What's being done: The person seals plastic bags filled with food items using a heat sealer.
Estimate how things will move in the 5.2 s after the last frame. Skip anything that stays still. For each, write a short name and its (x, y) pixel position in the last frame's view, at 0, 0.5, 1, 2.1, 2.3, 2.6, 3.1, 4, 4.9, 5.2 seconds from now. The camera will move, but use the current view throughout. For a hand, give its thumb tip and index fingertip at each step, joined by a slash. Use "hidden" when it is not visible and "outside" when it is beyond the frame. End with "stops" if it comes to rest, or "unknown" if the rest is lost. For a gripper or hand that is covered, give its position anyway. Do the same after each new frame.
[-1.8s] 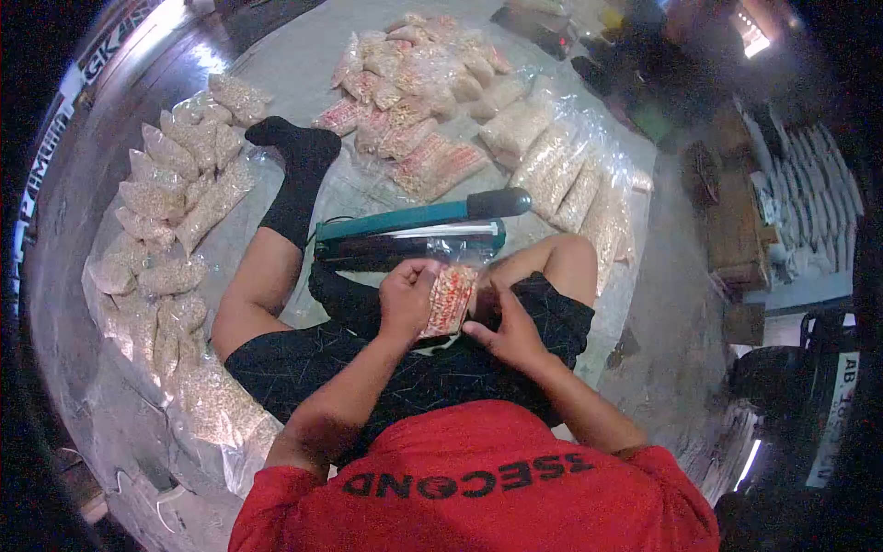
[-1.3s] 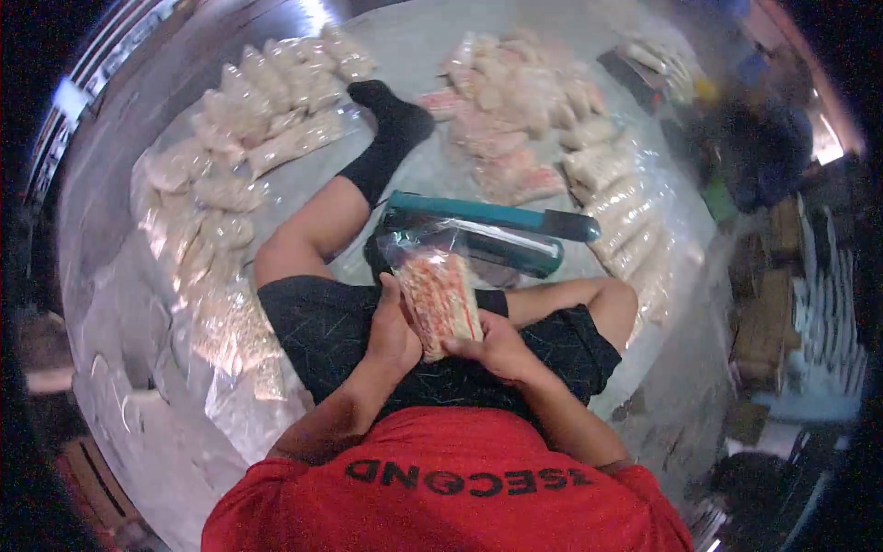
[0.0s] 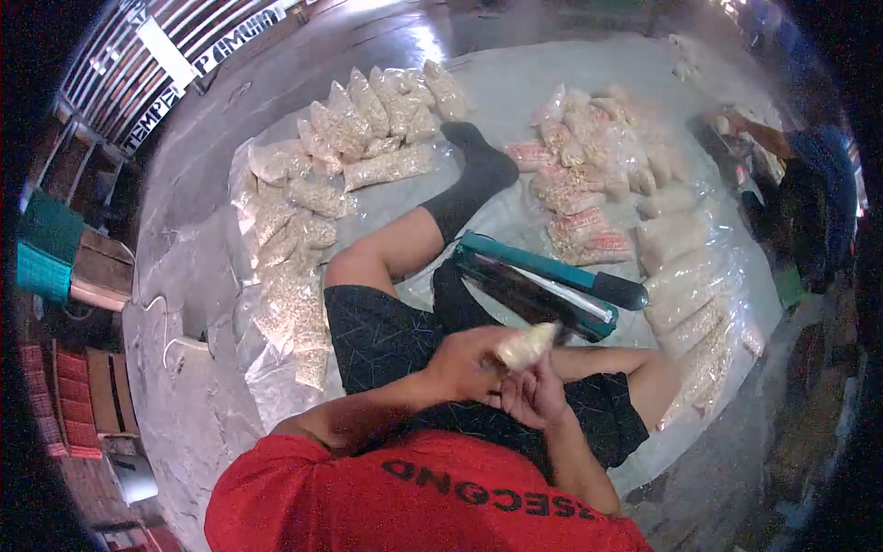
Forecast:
small red-printed bag of soybeans: (524, 346) (363, 204) (402, 189) (400, 170) stops
small red-printed bag of soybeans: (597, 248) (597, 248) (597, 248) (616, 239) (615, 242) (716, 276) (526, 364) (524, 354) stops
left hand: (517, 374)/(523, 333) (342, 179)/(359, 178) (391, 184)/(373, 180) (425, 238)/(399, 215) (430, 263)/(408, 228) (506, 331)/(505, 295) (525, 340)/(515, 334) (518, 332)/(517, 326) (516, 319)/(518, 316) (518, 315)/(519, 317)
right hand: (546, 343)/(490, 346) (485, 359)/(477, 347) (491, 348)/(484, 346) (587, 262)/(591, 251) (614, 239)/(617, 234) (726, 285)/(726, 284) (560, 353)/(565, 341) (577, 349)/(571, 345) (573, 341)/(566, 335) (570, 345)/(563, 343)

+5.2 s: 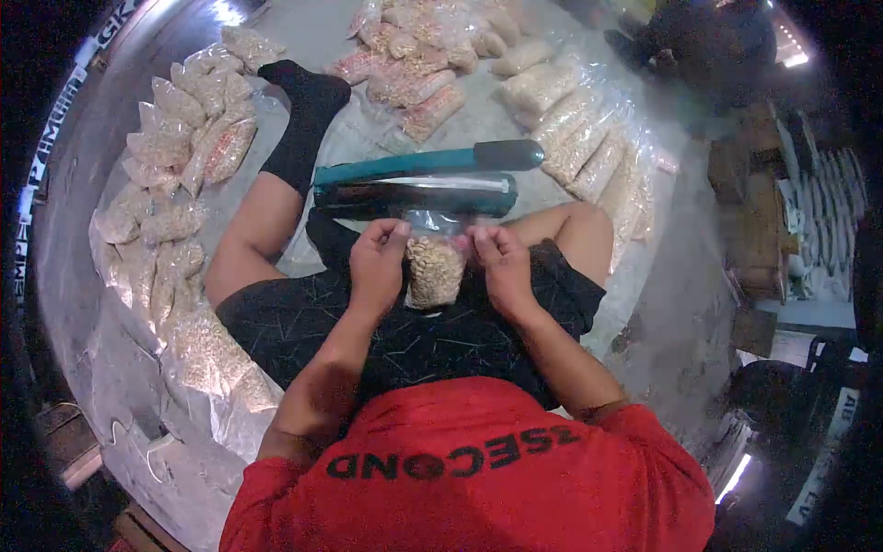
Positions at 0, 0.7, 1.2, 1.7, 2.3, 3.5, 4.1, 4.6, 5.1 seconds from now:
small red-printed bag of soybeans: (435, 266) (434, 251) (434, 249) (430, 248) (433, 248) (432, 243) (431, 237) (436, 246) (436, 242)
left hand: (405, 228)/(408, 230) (406, 200)/(417, 203) (404, 198)/(409, 199) (406, 196)/(418, 196) (403, 195)/(414, 194) (401, 195)/(409, 199) (401, 190)/(408, 193) (404, 195)/(412, 199) (408, 192)/(418, 196)
right hand: (477, 232)/(468, 234) (466, 197)/(459, 201) (465, 198)/(458, 202) (465, 199)/(461, 200) (469, 202)/(470, 198) (453, 206)/(478, 153) (459, 213)/(481, 158) (477, 194)/(479, 157) (475, 229)/(520, 193)

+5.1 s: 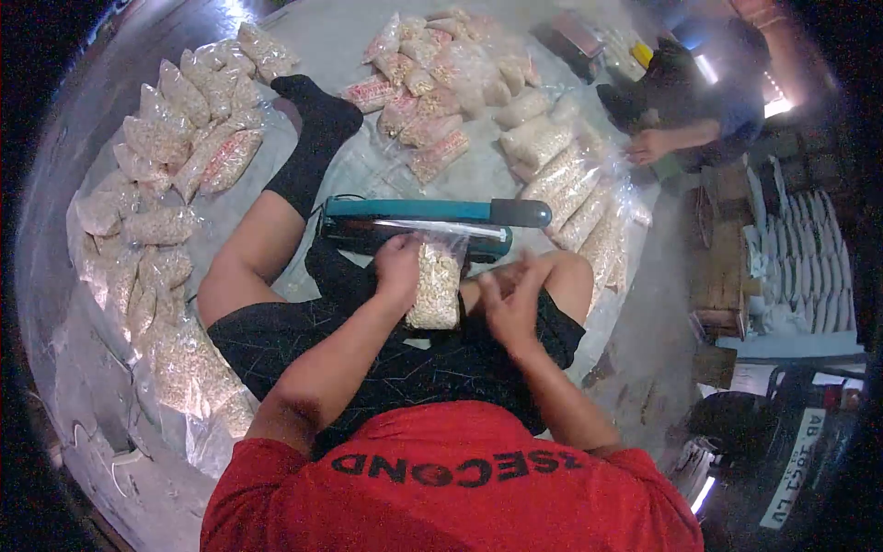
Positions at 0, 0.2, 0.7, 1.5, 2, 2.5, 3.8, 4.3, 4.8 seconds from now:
small red-printed bag of soybeans: (435, 283) (454, 292) (378, 318) (456, 315) (297, 260) (297, 251) (252, 161) stops
small red-printed bag of soybeans: (439, 155) (439, 155) (439, 155) (439, 155) (439, 155) (439, 155) (476, 133) (520, 287) (440, 301)
left hand: (418, 234)/(425, 239) (447, 262)/(446, 263) (331, 304)/(361, 291) (500, 399)/(502, 321) (294, 246)/(280, 222) (253, 224)/(259, 201) (307, 236)/(302, 232) (512, 330)/(502, 291) (433, 294)/(430, 287)
right hand: (485, 277)/(527, 248) (458, 317)/(473, 285) (391, 339)/(393, 339) (470, 273)/(439, 274) (514, 261)/(498, 263) (529, 244)/(503, 249) (501, 124)/(501, 124) (577, 257)/(582, 255) (496, 282)/(495, 277)

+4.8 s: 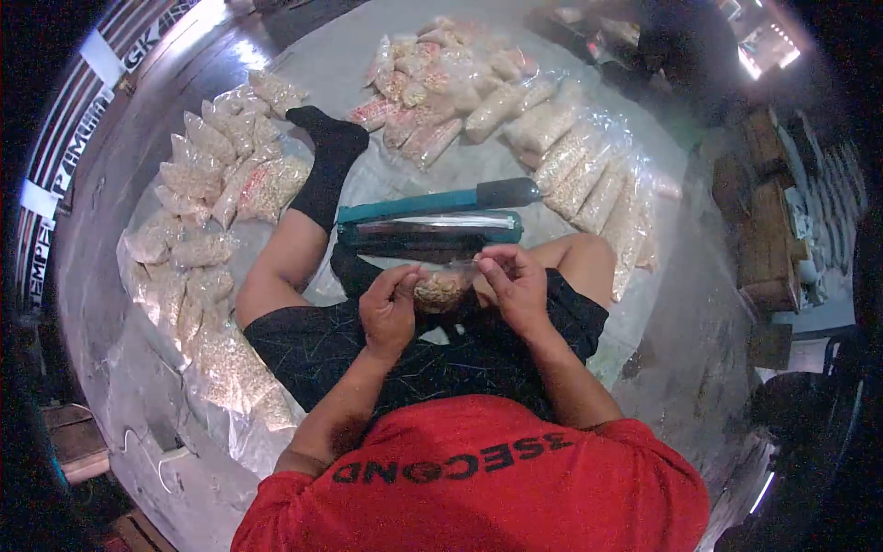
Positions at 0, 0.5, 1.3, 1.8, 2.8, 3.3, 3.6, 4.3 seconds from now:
left hand: (417, 276)/(416, 271) (416, 278)/(413, 277) (408, 276)/(405, 271) (406, 269)/(403, 267) (412, 266)/(418, 263) (418, 251)/(428, 253) (417, 237)/(430, 242) (414, 230)/(427, 231)
right hand: (483, 261)/(483, 257) (474, 278)/(473, 276) (471, 284)/(470, 280) (476, 273)/(476, 273) (482, 262)/(474, 261) (482, 250)/(477, 252) (473, 236)/(468, 241) (464, 227)/(461, 233)

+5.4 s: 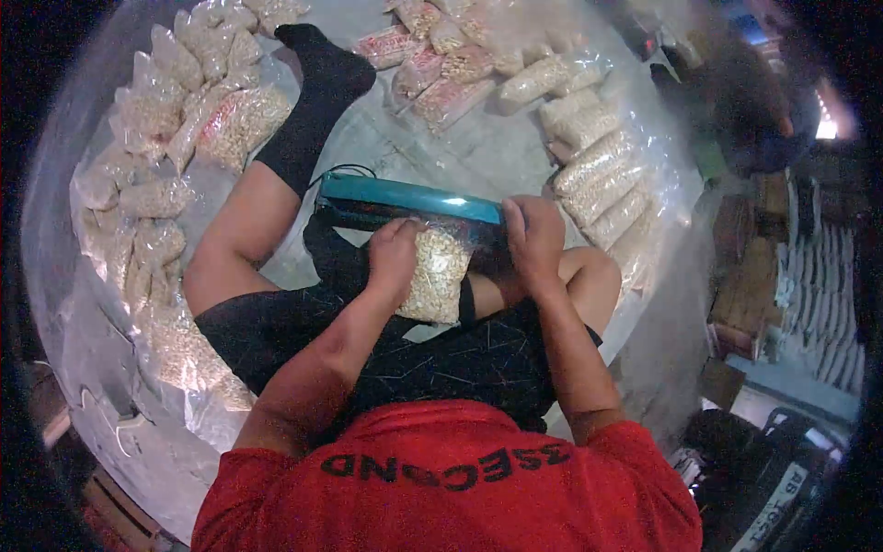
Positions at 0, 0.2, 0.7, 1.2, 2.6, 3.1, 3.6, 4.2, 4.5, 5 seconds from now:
small red-printed bag of soybeans: (435, 273) (439, 276) (438, 272) (438, 275) (458, 301) (386, 323) (432, 304) (331, 263) (206, 95) (220, 94)
left hand: (418, 226)/(427, 226) (415, 224)/(424, 230) (419, 224)/(424, 224) (419, 222)/(427, 224) (456, 300)/(458, 297) (328, 311)/(374, 301) (473, 475)/(455, 399) (319, 273)/(309, 251) (159, 121)/(154, 122) (247, 174)/(227, 179)
right hand: (506, 208)/(511, 205) (498, 215)/(511, 190) (486, 252)/(505, 182) (499, 256)/(507, 181) (459, 345)/(476, 305) (389, 381)/(388, 368) (510, 293)/(439, 297) (458, 309)/(383, 333) (441, 305)/(398, 305) (484, 385)/(449, 302)

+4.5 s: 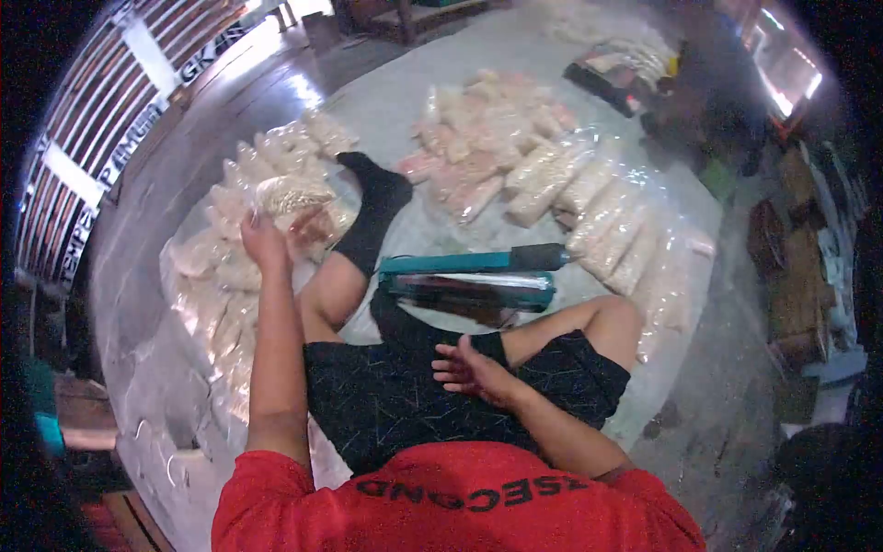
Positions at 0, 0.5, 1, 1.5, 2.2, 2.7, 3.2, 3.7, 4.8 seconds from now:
small red-printed bag of soybeans: (419, 166) (419, 166) (404, 164) (401, 167) (400, 124) (485, 345) (462, 347) (477, 349) (460, 357)
left hand: (265, 208)/(259, 209) (326, 253)/(311, 259) (323, 245)/(314, 246) (324, 245)/(317, 243) (328, 246)/(323, 247) (375, 280)/(359, 260) (457, 352)/(456, 343) (469, 368)/(484, 362) (448, 364)/(441, 354)
right hand: (464, 336)/(439, 350) (455, 332)/(444, 299) (400, 172)/(399, 160) (393, 169)/(387, 165) (396, 99)/(405, 101) (494, 301)/(498, 298) (480, 350)/(488, 343) (507, 360)/(498, 344) (506, 368)/(504, 354)

